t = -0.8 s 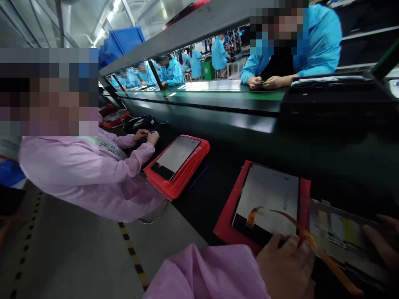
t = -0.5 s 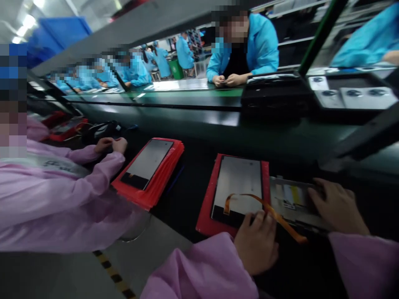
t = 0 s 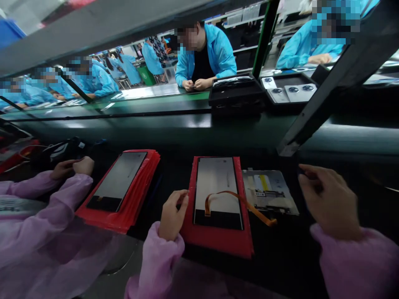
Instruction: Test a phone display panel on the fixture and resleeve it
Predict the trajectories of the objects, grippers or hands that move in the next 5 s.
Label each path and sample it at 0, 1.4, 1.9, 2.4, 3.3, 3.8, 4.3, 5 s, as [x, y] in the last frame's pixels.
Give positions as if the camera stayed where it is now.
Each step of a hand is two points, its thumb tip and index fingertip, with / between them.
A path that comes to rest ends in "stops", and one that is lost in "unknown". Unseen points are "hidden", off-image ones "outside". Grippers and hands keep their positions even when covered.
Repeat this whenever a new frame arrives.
black display panel with grey back: [218, 192] [271, 174] [210, 185] [203, 196] [206, 202] [207, 201] [217, 208] [230, 190]
long orange flex cable: [244, 202] hidden [273, 201] [264, 195] [274, 266] stops
left hand: [188, 197]/[191, 195] [193, 164]/[204, 165] [189, 175]/[195, 171] [196, 169]/[207, 166] [198, 208]/[214, 187] [202, 206]/[216, 185] [199, 208]/[213, 169] [189, 174]/[188, 169]
right hand: [298, 183]/[298, 171] [293, 216]/[284, 229] [226, 227]/[220, 213] [233, 244]/[224, 221] [260, 195]/[245, 189] [259, 199]/[247, 190] [220, 205]/[220, 190] [235, 178]/[240, 181]

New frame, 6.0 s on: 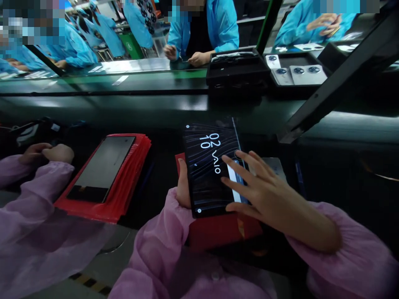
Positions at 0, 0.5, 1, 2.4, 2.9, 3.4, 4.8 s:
black display panel with grey back: [215, 166] [213, 165] [219, 170] [229, 183] [223, 176] [225, 178] [228, 176]
clear protective film: hidden hidden hidden [239, 181] [265, 233] [273, 218] [274, 188]
left hand: [182, 158]/[211, 154] [179, 158]/[208, 155] [184, 161]/[211, 157] [192, 170]/[218, 167] [186, 164]/[222, 169] [187, 164]/[209, 163] [195, 163]/[225, 161]
right hand: [231, 206]/[223, 179] [251, 210]/[246, 187] [262, 187]/[260, 160] [282, 140]/[277, 142] [298, 221]/[290, 230] [308, 229]/[297, 215] [273, 150]/[259, 135]

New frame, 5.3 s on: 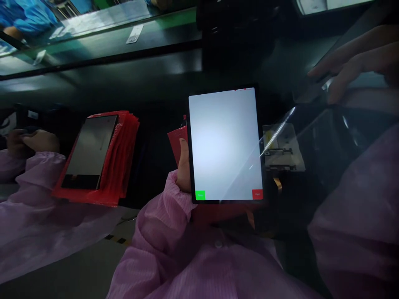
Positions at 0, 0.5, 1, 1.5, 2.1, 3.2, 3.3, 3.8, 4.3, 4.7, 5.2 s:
black display panel with grey back: [224, 145] [226, 145] [212, 145] [262, 152] [234, 171] [234, 175] [232, 174] [205, 180] [214, 177] stops
clear protective film: [288, 148] [285, 137] hidden hidden hidden hidden hidden hidden hidden hidden hidden
left hand: [182, 138]/[210, 131] [183, 138]/[216, 136] [156, 149]/[189, 127] [178, 153]/[186, 143] [198, 184]/[200, 143] [209, 192]/[233, 136] [210, 192]/[233, 138] [198, 180]/[208, 151] [200, 180]/[210, 151] stops

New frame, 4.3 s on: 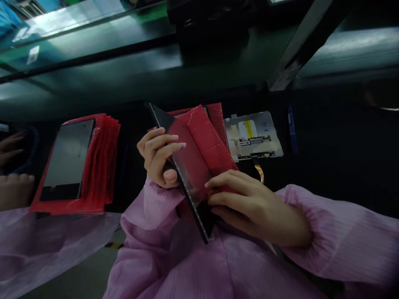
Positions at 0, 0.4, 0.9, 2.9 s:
black display panel with grey back: [186, 170] [187, 171] [184, 170] [196, 155]
long orange flex cable: [259, 173] [260, 173] [258, 172] [298, 175]
left hand: [168, 175]/[183, 146] [170, 177]/[184, 145] [170, 175]/[184, 144] [164, 151]/[154, 141]
right hand: [217, 210]/[204, 199] [217, 208]/[203, 197] [217, 206]/[204, 195] [319, 117]/[313, 110]

